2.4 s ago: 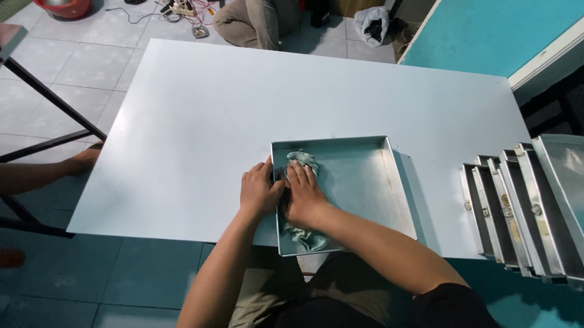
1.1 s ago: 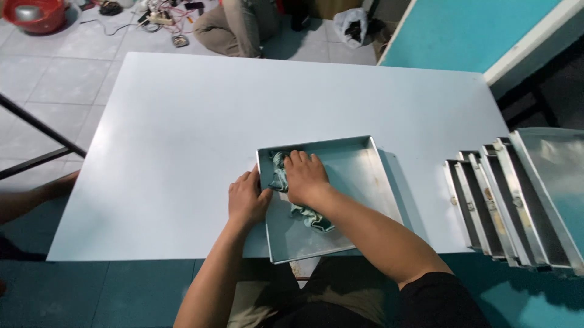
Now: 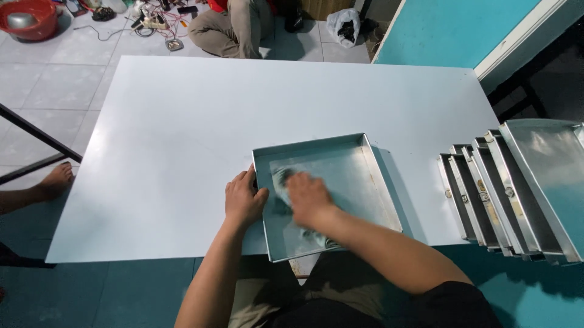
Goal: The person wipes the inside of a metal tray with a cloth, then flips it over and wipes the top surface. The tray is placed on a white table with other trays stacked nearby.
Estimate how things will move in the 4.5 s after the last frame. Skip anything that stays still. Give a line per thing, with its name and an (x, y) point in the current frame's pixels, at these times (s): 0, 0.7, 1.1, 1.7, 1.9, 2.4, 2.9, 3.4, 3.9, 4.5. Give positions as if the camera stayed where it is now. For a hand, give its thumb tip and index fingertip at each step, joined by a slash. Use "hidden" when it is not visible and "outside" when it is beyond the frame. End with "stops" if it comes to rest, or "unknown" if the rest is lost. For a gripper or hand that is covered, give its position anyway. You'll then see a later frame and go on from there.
light green cloth: (299, 206) (319, 218) (334, 226) (338, 229) (318, 231) (371, 223) (365, 228) (363, 233) (353, 182) (351, 190)
left hand: (265, 190)/(257, 168) (265, 188)/(257, 167) (266, 189)/(258, 167) (266, 188)/(258, 166) (264, 191)/(257, 167) (265, 191)/(257, 167) (344, 256)/(330, 238) (327, 252)/(325, 252) stops
right hand: (297, 204)/(295, 183) (289, 230)/(284, 219) (291, 268)/(302, 247) (285, 267)/(300, 249) (264, 275)/(278, 249) (346, 241)/(369, 240) (343, 245)/(359, 239) (368, 243)/(379, 212) (360, 178)/(365, 172) (359, 198)/(365, 188)

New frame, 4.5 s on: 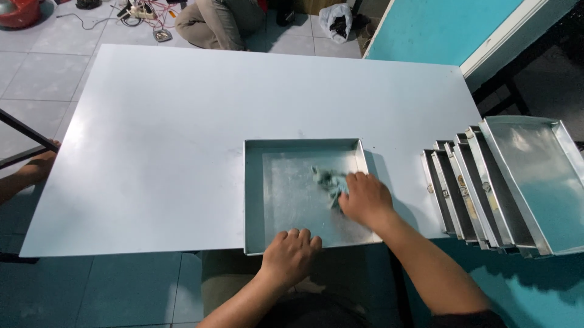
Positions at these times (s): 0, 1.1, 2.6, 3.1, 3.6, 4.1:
light green cloth: (335, 185) (321, 155) (263, 155) (257, 203) (261, 163) (252, 219)
left hand: (309, 245)/(307, 251) (319, 248)/(308, 252) (316, 254)/(317, 249) (314, 252)/(316, 246) (312, 246)/(311, 243) (307, 247)/(316, 238)
right hand: (342, 193)/(349, 183) (336, 155)/(338, 147) (262, 140)/(276, 144) (260, 223)/(270, 214) (257, 155)/(268, 156) (259, 231)/(269, 227)

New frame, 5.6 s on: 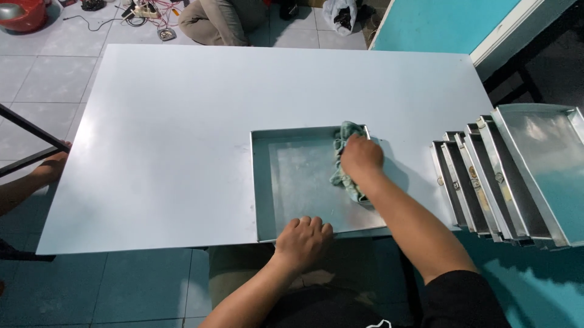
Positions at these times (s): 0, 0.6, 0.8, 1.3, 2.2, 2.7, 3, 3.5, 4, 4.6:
square metal tray: (316, 182) (315, 182) (315, 181) (313, 180) (317, 177) (322, 175) (316, 174) (321, 174) (317, 173) (317, 171)
light green cloth: (347, 162) (296, 196) (354, 189) (340, 194) (300, 212) (329, 213) (293, 206) (348, 209) (302, 205) (310, 197)
left hand: (329, 233)/(320, 235) (321, 231)/(316, 232) (327, 230)/(317, 234) (285, 238)/(265, 221) (278, 232)/(258, 222) (281, 233)/(258, 224) (279, 232)/(257, 226) (285, 230)/(262, 226) stops
right hand: (353, 148)/(357, 147) (300, 200)/(298, 185) (352, 182)/(361, 179) (353, 193)/(336, 182) (303, 219)/(281, 224) (337, 217)/(318, 225) (287, 217)/(272, 226) (364, 208)/(354, 223) (291, 220)/(278, 224) (309, 205)/(291, 196)

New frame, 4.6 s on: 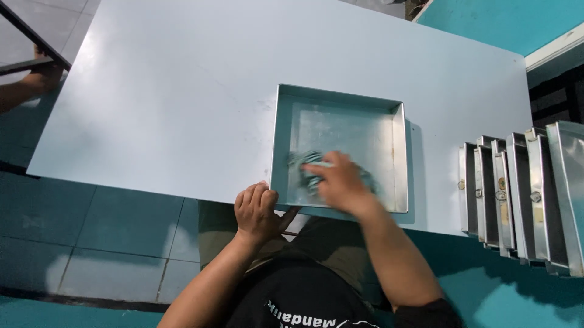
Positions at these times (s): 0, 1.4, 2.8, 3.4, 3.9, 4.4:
light green cloth: (326, 176) (372, 164) (372, 149) (382, 165) (318, 189) (361, 154)
right hand: (324, 184)/(307, 170) (369, 154)/(379, 139) (370, 149)/(375, 141) (388, 158)/(389, 145) (320, 204)/(309, 185) (360, 150)/(363, 139)

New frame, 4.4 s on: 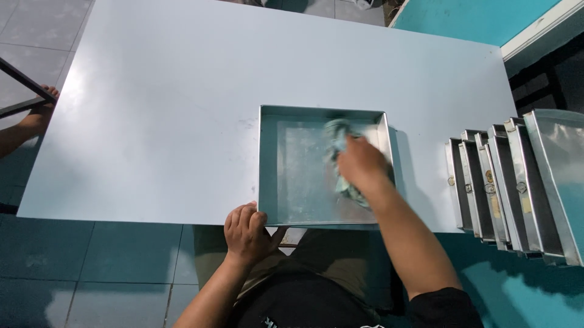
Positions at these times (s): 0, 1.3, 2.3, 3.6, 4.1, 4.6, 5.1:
square metal tray: (325, 166) (326, 187) (301, 162) (307, 165) stops
light green cloth: (345, 160) (409, 214) (407, 213) (409, 211) (373, 201) (372, 144) (368, 215)
left hand: (284, 223)/(264, 221) (258, 230)/(262, 237) (239, 112)/(240, 125) (298, 220)/(319, 203) (301, 216)/(318, 200) (311, 215)/(323, 204) (305, 211)/(322, 206)
right hand: (343, 157)/(346, 145) (423, 211)/(417, 195) (417, 208)/(412, 195) (414, 207)/(411, 197) (357, 193)/(368, 183) (354, 117)/(359, 114) (359, 208)/(355, 191)

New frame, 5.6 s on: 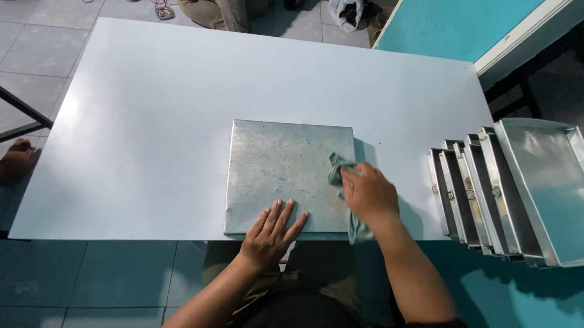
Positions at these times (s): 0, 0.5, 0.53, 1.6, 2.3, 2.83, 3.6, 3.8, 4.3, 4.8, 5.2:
light green cloth: (350, 194) (348, 158) (348, 159) (343, 232) (342, 229) (345, 159) stops
right hand: (346, 182)/(342, 170) (344, 146)/(339, 137) (344, 147)/(339, 138) (338, 226)/(334, 211) (340, 221)/(334, 214) (342, 146)/(340, 140) (341, 139)/(340, 129) stops

